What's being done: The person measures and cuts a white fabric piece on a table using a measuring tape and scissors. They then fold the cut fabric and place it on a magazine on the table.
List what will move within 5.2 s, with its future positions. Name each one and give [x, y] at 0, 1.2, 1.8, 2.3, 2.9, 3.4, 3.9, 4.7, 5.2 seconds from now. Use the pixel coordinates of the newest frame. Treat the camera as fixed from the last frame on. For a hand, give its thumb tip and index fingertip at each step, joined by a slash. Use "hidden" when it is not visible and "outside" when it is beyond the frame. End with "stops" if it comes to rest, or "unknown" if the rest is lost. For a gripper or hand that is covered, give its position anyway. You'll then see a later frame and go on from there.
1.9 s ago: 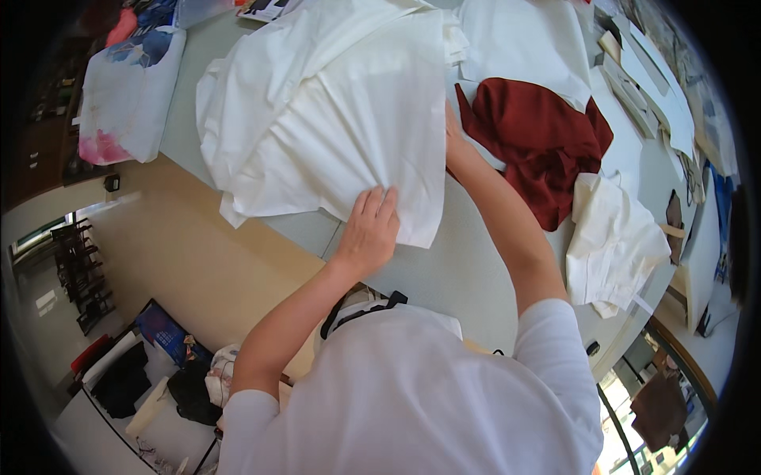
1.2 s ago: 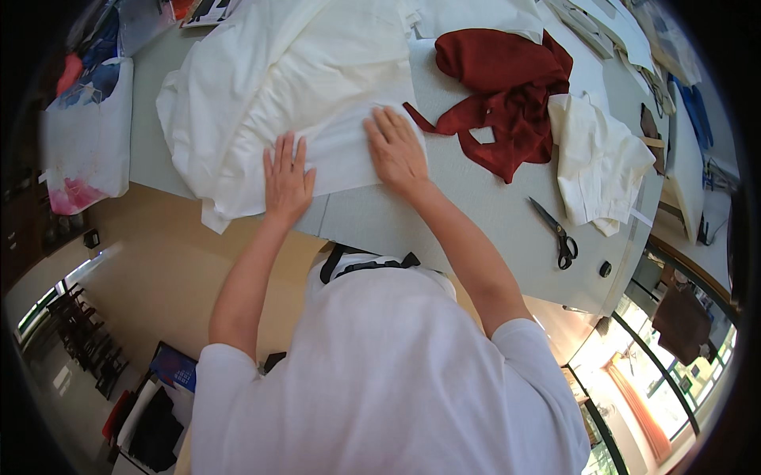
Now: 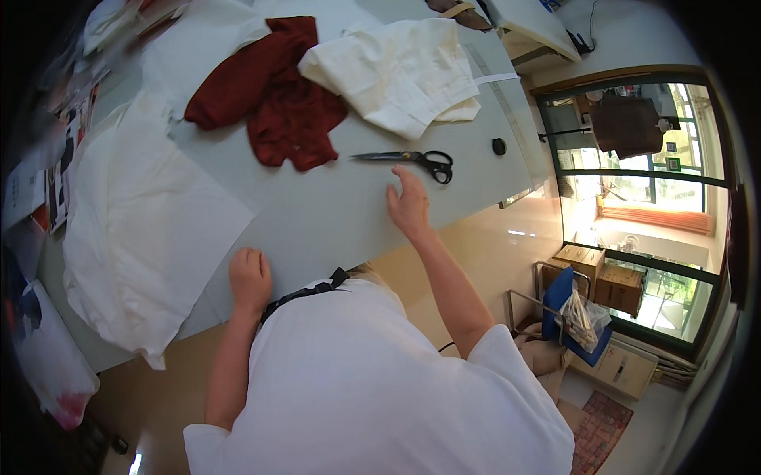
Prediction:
tape measure with round black case: [498, 146] [303, 252] [271, 202] [269, 196] [269, 197] [261, 203] [255, 210] [418, 175] [445, 142]
left hand: [261, 260]/[257, 259] [285, 247]/[283, 256] [221, 237]/[226, 248] [234, 234]/[235, 234] [235, 229]/[237, 235] [229, 238]/[230, 242] [227, 251]/[232, 261] [391, 141]/[392, 152] [435, 111]/[439, 120]
right hand: [394, 186]/[399, 169] [298, 274]/[288, 253] [305, 169]/[317, 174] [293, 173]/[296, 175] [289, 167]/[297, 159] [281, 172]/[289, 165] [279, 177]/[286, 174] [446, 184]/[440, 194] [459, 150]/[454, 160]

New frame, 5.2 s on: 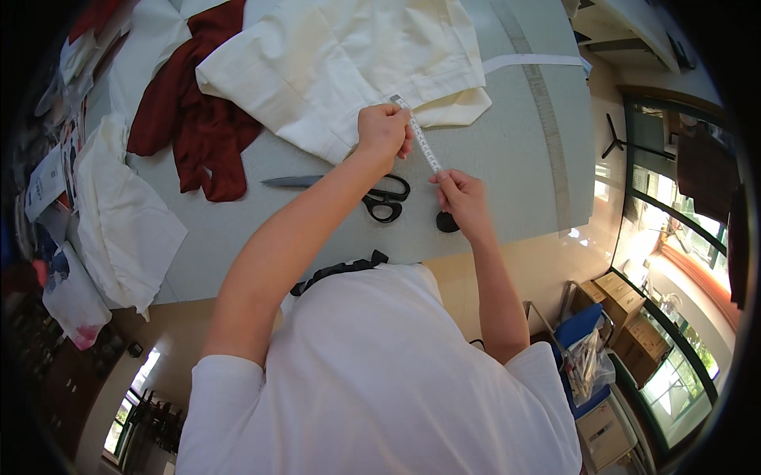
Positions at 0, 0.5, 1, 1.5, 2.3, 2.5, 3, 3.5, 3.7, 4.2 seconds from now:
tape measure with round black case: [428, 154] [422, 150] [421, 147] [421, 147] [422, 147] [423, 144] [311, 209] [200, 232] [195, 219] [200, 209]
left hand: [408, 111]/[411, 125] [400, 112]/[405, 130] [365, 133]/[397, 105] [371, 130]/[394, 104] [377, 129]/[394, 104] [390, 140]/[396, 120] [270, 187]/[282, 188] [185, 250]/[189, 249] [180, 240]/[185, 242] [198, 256]/[189, 250]
right hand: [440, 173]/[432, 184] [431, 169]/[423, 182] [429, 165]/[420, 177] [428, 165]/[419, 176] [429, 164]/[421, 176] [431, 163]/[421, 174] [335, 219]/[337, 231] [211, 214]/[223, 206] [210, 199]/[222, 191] [208, 197]/[218, 187]

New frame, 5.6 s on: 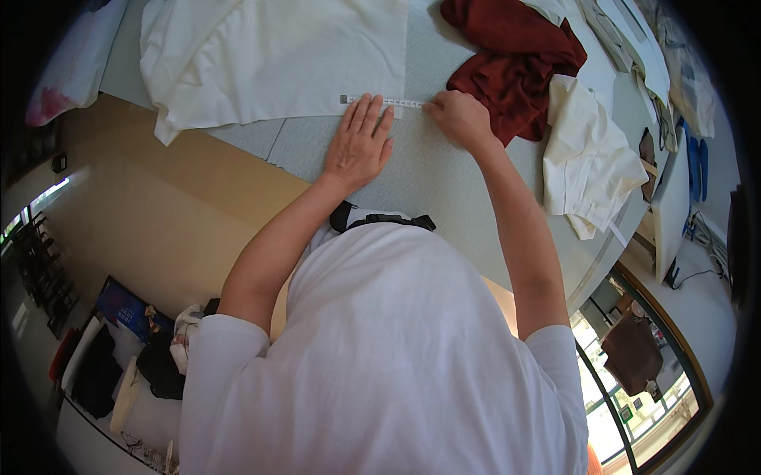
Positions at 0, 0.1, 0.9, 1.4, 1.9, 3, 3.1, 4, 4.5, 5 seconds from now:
tape measure with round black case: [404, 103] [404, 103] [449, 119] stops
black tailor's scissors: hidden hidden [529, 213] [525, 211] [440, 229] [328, 178] [327, 178] [320, 172] [314, 157] [308, 139]
left hand: [390, 140]/[391, 109] [390, 140]/[391, 109] [389, 139]/[391, 108] [387, 139]/[387, 108] [334, 137]/[335, 118] [329, 125]/[333, 110] [330, 124]/[333, 110] [328, 125]/[331, 111] stops
right hand: [428, 107]/[438, 108] [429, 107]/[438, 107] [529, 248]/[537, 232] [527, 250]/[533, 233] [433, 270]/[442, 277] [325, 208]/[334, 234] [324, 207]/[334, 234] [319, 201]/[329, 228] [317, 188]/[327, 217] [316, 173]/[328, 201]

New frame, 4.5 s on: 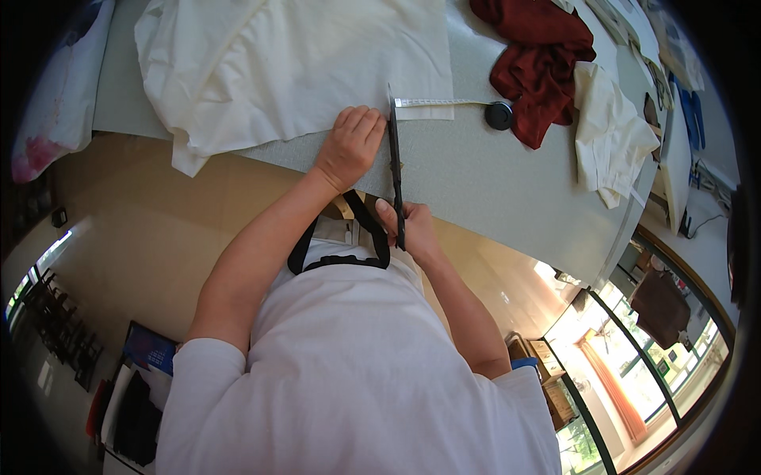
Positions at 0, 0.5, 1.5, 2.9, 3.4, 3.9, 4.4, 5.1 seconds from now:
large white fabric piece: [294, 69] [294, 69] [294, 69] [293, 25] [293, 9] [305, 11] stops
tape measure with round black case: [497, 115] [497, 115] [497, 115] [497, 115] [497, 115] [470, 119] [459, 190] [466, 150]
black tailor's scissors: [396, 170] [393, 151] [394, 153] [549, 207] stops
left hand: [378, 133]/[381, 120] [377, 136]/[380, 120] [377, 134]/[379, 120] [345, 45]/[345, 46] [313, 0]/outside [398, 113]/[408, 87] [461, 128]/[459, 137] [422, 90]/[427, 91]
right hand: [378, 200]/[390, 228] [375, 184]/[389, 211] [378, 191]/[390, 215] [404, 113]/[408, 110] [404, 119]/[408, 113] [478, 126]/[478, 119] [462, 146]/[451, 154] [469, 167]/[458, 183]

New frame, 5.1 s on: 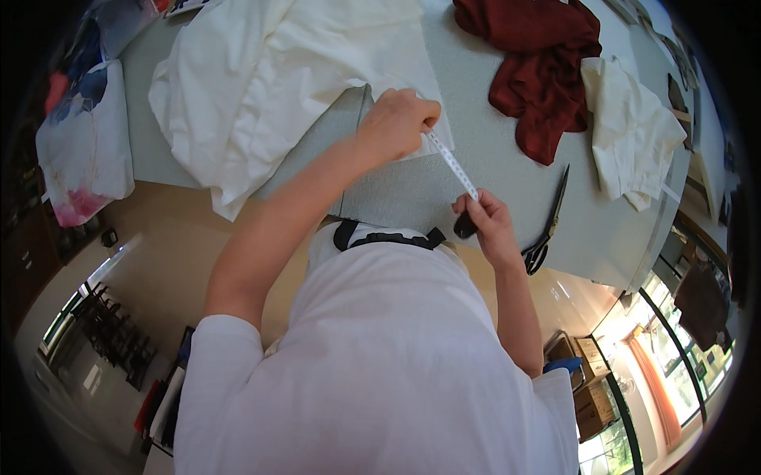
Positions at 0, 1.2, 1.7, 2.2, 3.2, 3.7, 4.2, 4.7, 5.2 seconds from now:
tape measure with round black case: [464, 184] [442, 167] [443, 165] [441, 171] [448, 197] stops
black tailor's scissors: [548, 228] [548, 228] [548, 228] [548, 228] [548, 229] [509, 160] [503, 87] [503, 88] [568, 139]
left hand: [420, 125]/[425, 125] [423, 131]/[427, 101] [424, 131]/[427, 100] [426, 133]/[428, 102] [432, 146]/[425, 108] [429, 149]/[424, 109] unknown
right hand: [472, 196]/[465, 211] [444, 166]/[436, 183] [444, 167]/[436, 184] [445, 175]/[439, 188] [528, 254]/[540, 247] [522, 205]/[533, 212] [541, 112]/[569, 104] [539, 118]/[561, 102] [551, 148]/[566, 146]

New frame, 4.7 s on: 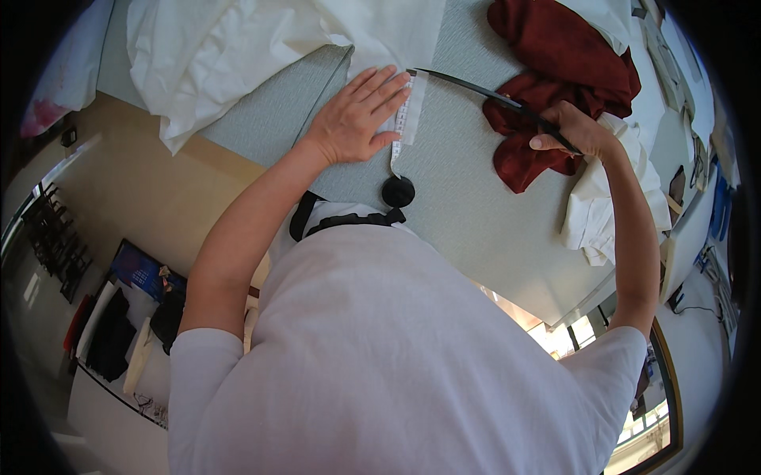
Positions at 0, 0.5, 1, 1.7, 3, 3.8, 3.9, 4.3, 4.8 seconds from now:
large white fabric piece: [262, 42] [262, 42] [262, 42] [235, 18] [263, 4] [287, 32] [284, 34] [280, 37] [318, 2]
tape measure with round black case: [398, 189] [398, 189] [398, 189] [398, 164] [399, 185] [446, 176] stops
black tailor's scissors: [505, 102] [550, 181] [477, 191] [487, 209] stops
right hand: [529, 148]/[561, 141] [528, 182]/[545, 184] [466, 234]/[490, 242] [402, 174]/[412, 165] [386, 192]/[407, 174] [376, 121]/[389, 103] [367, 106]/[377, 88] [338, 109]/[350, 121] [333, 97]/[341, 111]

